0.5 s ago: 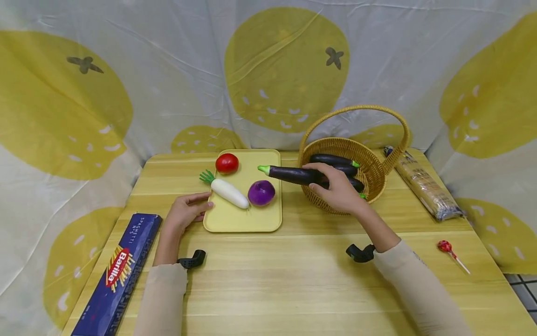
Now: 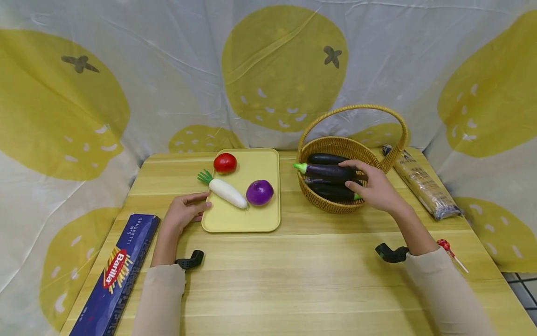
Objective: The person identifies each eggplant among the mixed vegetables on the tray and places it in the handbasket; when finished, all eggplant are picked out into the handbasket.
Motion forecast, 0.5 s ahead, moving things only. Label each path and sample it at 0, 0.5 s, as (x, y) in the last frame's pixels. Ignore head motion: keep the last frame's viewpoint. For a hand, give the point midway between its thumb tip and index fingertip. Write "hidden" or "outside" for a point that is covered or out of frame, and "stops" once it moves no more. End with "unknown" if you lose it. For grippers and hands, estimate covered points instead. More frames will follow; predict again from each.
right hand: (337, 174) (348, 180)

